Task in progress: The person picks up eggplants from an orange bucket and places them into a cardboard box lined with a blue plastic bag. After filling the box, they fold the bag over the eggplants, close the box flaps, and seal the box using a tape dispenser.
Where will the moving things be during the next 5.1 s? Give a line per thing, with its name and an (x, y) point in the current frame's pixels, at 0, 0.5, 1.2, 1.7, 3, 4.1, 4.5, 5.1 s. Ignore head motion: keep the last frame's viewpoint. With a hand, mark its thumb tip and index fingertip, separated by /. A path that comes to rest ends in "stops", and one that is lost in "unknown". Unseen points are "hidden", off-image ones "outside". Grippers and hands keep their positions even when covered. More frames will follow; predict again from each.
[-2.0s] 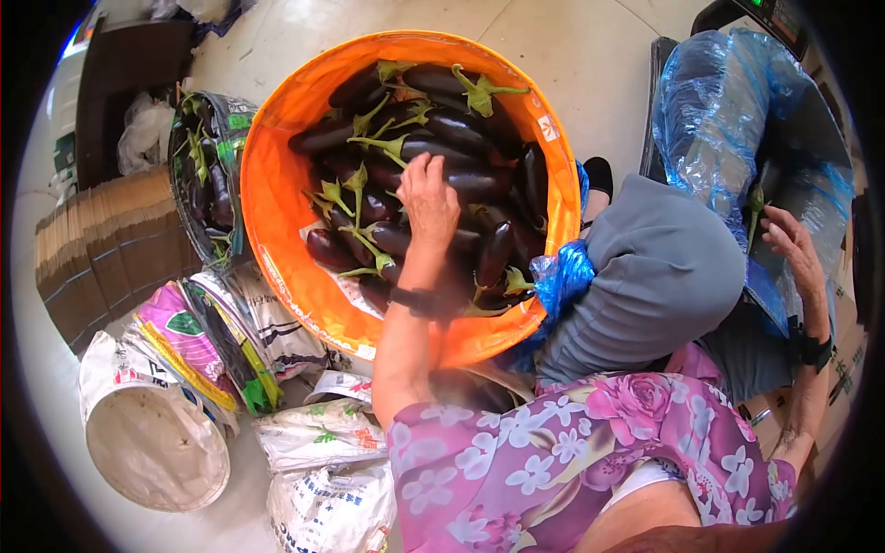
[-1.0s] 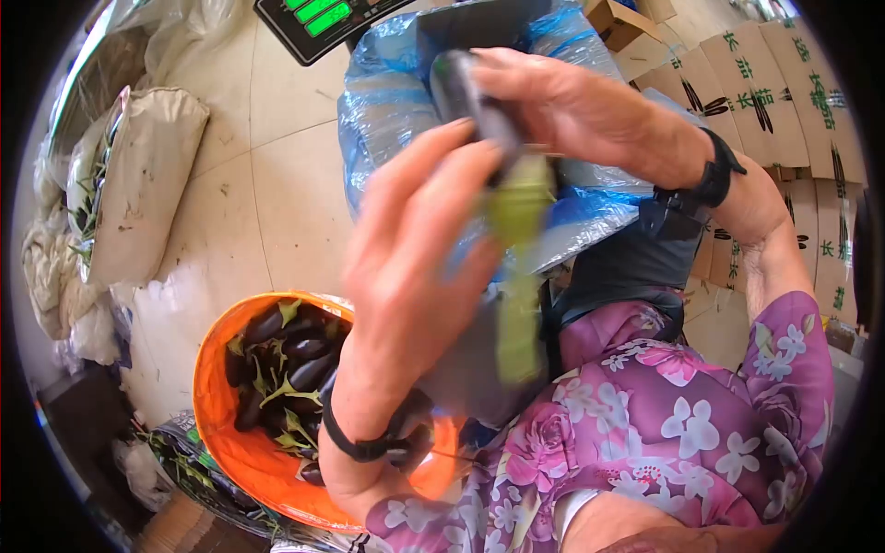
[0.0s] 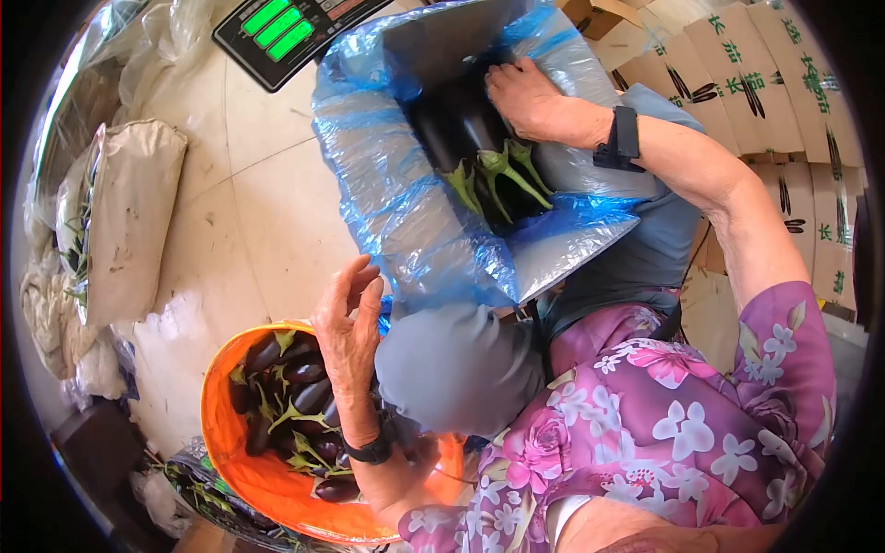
slender dark purple eggplant: (342, 400) (342, 400) (331, 404) (461, 164) (453, 198) stops
left hand: (375, 282)/(365, 261) (294, 445)/(289, 438) (316, 418)/(297, 423) (272, 217)/(308, 180) (317, 414)/(309, 410) (317, 336)/(308, 331) (312, 340)/(296, 333) (305, 382)/(280, 373)
right hand: (514, 111)/(493, 84) (511, 208)/(518, 194) (521, 160)/(518, 152) (464, 215)/(448, 129) (463, 205)/(499, 202) (508, 221)/(510, 205) (523, 229)/(519, 211) (466, 249)/(456, 236)

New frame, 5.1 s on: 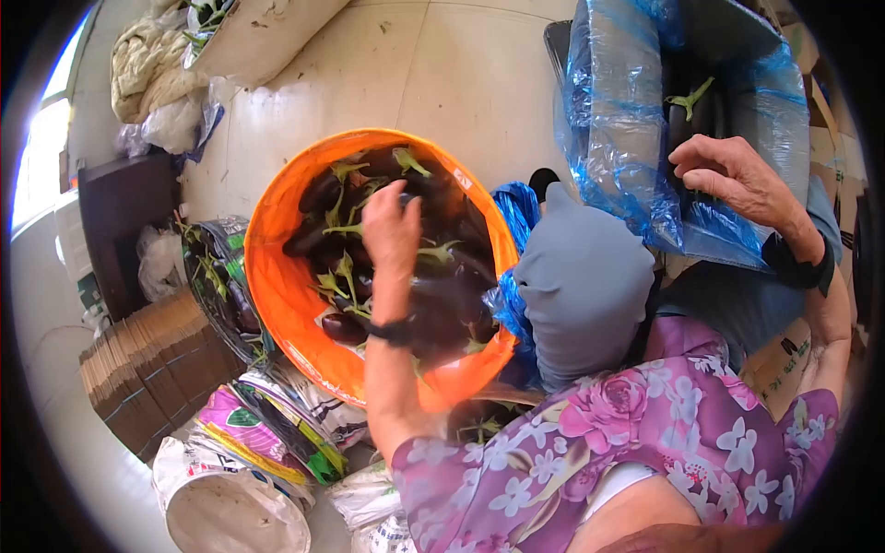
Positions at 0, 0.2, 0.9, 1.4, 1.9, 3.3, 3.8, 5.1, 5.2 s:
plump glossy purple eggplant: (388, 213) (390, 207) (397, 184) (460, 191) (769, 123) (691, 161) (695, 157) (684, 163) (684, 163)
dark purple eggplant with thick stem: (344, 329) (344, 329) (344, 329) (344, 329) (344, 329) (344, 329) (344, 329) (328, 324) (324, 320)
left hand: (415, 208)/(396, 185) (444, 182)/(435, 156) (394, 206)/(363, 181) (489, 226)/(418, 199) (450, 213)/(444, 195) (400, 259)/(398, 250) (348, 185)/(342, 183) (339, 288)/(331, 301) (335, 287)/(324, 301)
right hand: (692, 177)/(681, 164) (706, 185)/(696, 174) (702, 178)/(691, 163) (514, 134)/(501, 136) (768, 83)/(724, 56) (695, 157)/(703, 120) (716, 154)/(727, 135) (747, 164)/(744, 149) (749, 159)/(746, 144)

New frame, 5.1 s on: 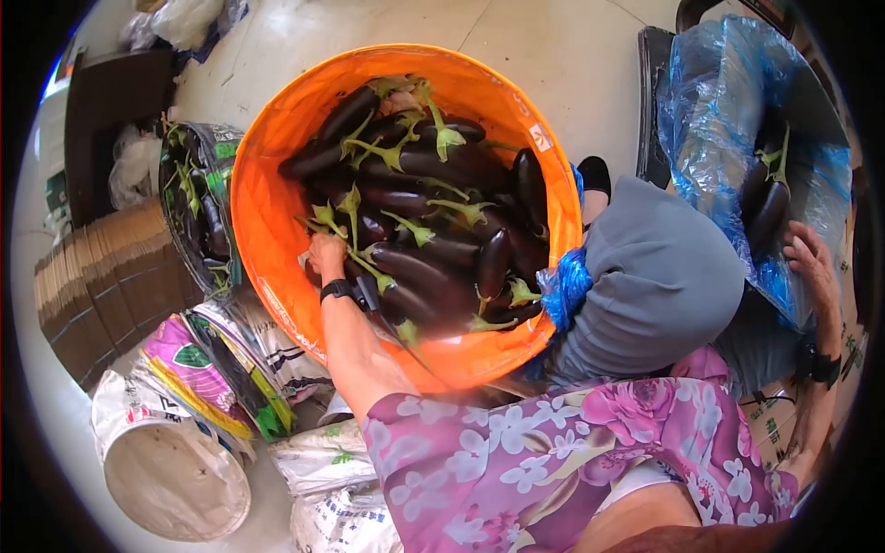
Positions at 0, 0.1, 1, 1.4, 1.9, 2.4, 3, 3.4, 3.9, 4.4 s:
plump glossy purple eggplant: (769, 216) (769, 216) (769, 216) (769, 216) (769, 216) (769, 216) (769, 216) (769, 216) (752, 218) (807, 231)
dark purple eggplant with thick stem: (319, 267) (318, 262) (772, 143) (782, 226) (763, 201) (802, 239) (755, 127) (768, 125) (767, 124) (759, 138)
left hand: (343, 227)/(329, 241) (342, 227)/(323, 240) (812, 115)/(801, 101) (755, 149)/(739, 131) (665, 137)/(653, 125) (782, 166)/(782, 115) (775, 181)/(747, 169) (786, 187)/(767, 181) (781, 184)/(766, 177) (767, 161)/(757, 140)
right hand: (799, 239)/(794, 224) (802, 236)/(798, 221) (787, 236)/(801, 162) (789, 243)/(801, 216) (762, 214)/(790, 193) (817, 279)/(824, 226) (751, 163)/(754, 151) (742, 145)/(735, 144) (734, 149)/(720, 149) (784, 127)/(762, 127)

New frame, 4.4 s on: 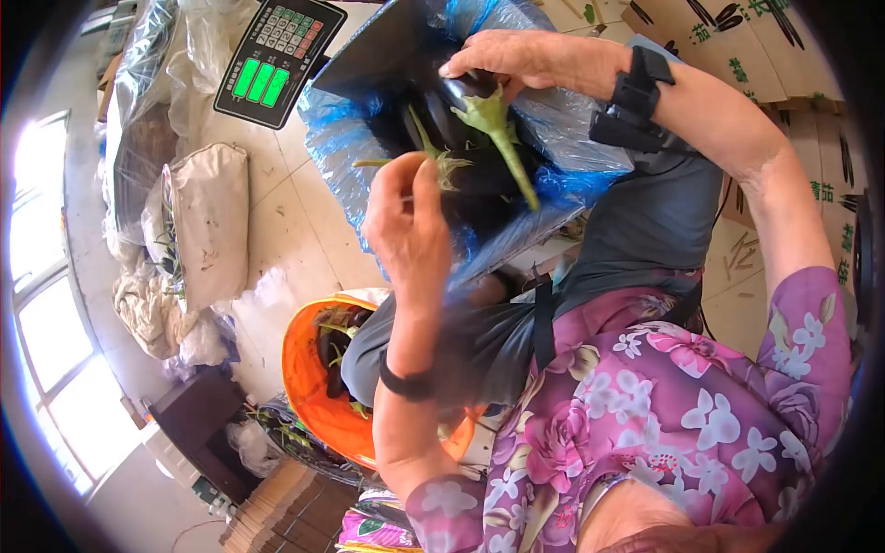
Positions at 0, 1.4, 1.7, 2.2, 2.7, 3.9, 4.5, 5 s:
plump glossy purple eggplant: (484, 180) (462, 171) (479, 168) (483, 168) (508, 106) stops
dark purple eggplant with thick stem: (469, 83) (445, 88) (487, 106) (493, 109) (493, 122) (471, 119) (365, 242) (356, 455)
left hand: (428, 167)/(417, 156) (415, 115)/(419, 122) (433, 113)/(431, 119) (439, 115)/(427, 117) (447, 88)/(418, 78) (426, 131)/(396, 52) (343, 335)/(280, 267) (368, 466)/(335, 483)
right hand: (436, 72)/(451, 83) (466, 122)/(453, 69) (461, 98)/(435, 69) (477, 96)/(453, 78) (459, 89)/(444, 50) (495, 218)/(473, 86) (429, 328)/(361, 250) (467, 272)/(423, 243)

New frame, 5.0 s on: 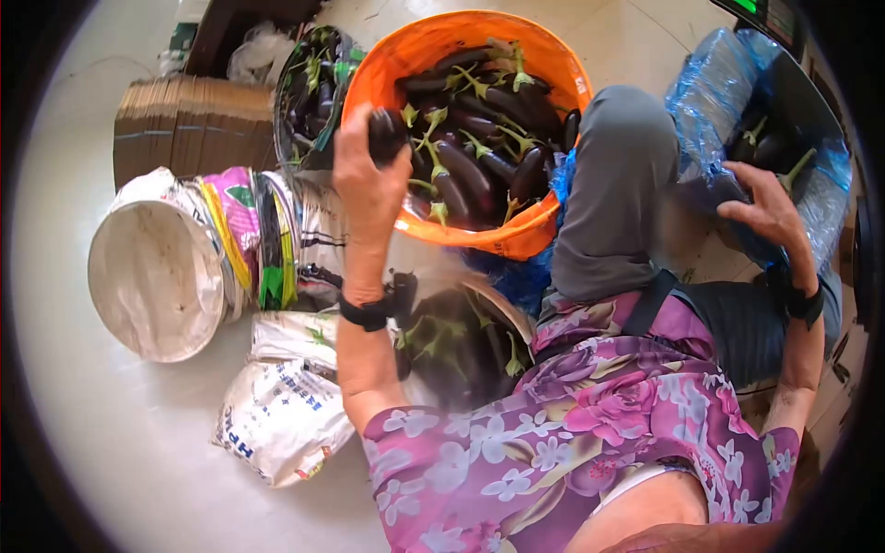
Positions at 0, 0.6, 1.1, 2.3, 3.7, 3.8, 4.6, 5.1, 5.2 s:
dark purple eggplant with thick stem: (383, 135) (424, 198) (824, 241) (798, 163) (824, 271) (818, 268) (810, 245) (819, 231) (824, 228)
long dark purple eggplant: hidden hidden hidden hidden (656, 33) (701, 27) (836, 201) (837, 193) (838, 189)
left hand: (405, 148)/(369, 105) (459, 219)/(425, 179) unknown
right hand: (725, 211)/(723, 168) (739, 187)/(738, 143) (817, 330)/(840, 302) (841, 231)/(834, 221) (823, 231)/(832, 244) (817, 229)/(827, 239) (813, 210)/(813, 212) (820, 209)/(821, 215) (822, 198)/(825, 204)

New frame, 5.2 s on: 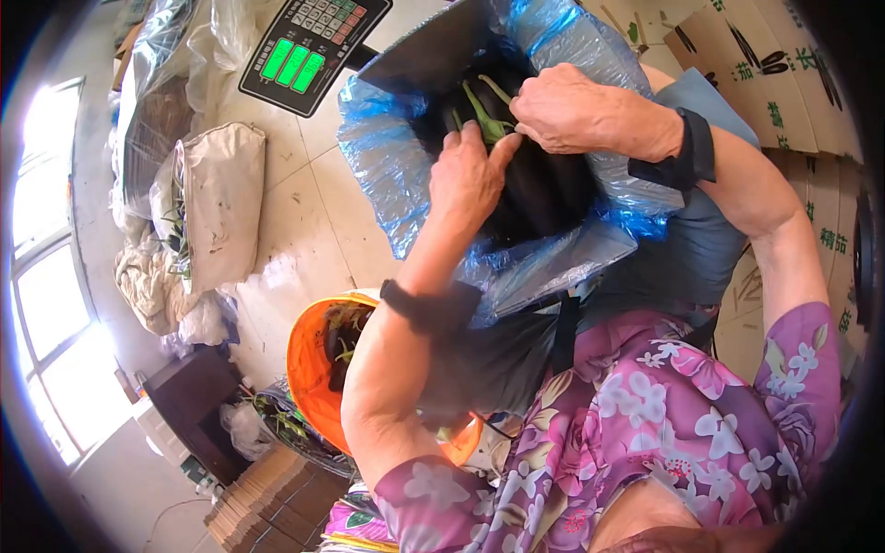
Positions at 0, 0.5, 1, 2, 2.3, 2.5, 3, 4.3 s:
long dark purple eggplant: (526, 185) (432, 209) (432, 209) (432, 209) (432, 209) (432, 209) (534, 193) (490, 141)
left hand: (508, 143)/(476, 135) (535, 214)/(515, 162) (527, 221)/(510, 164) (486, 191)/(468, 159) (484, 189)/(465, 166) (482, 191)/(467, 158) (536, 186)/(553, 166) (418, 189)/(408, 126)
right hand: (536, 131)/(544, 121) (536, 107)/(536, 88) (548, 105)/(541, 83) (554, 108)/(547, 85) (556, 108)/(550, 85) (555, 109)/(548, 85) (541, 121)/(536, 107) (511, 135)/(523, 126)

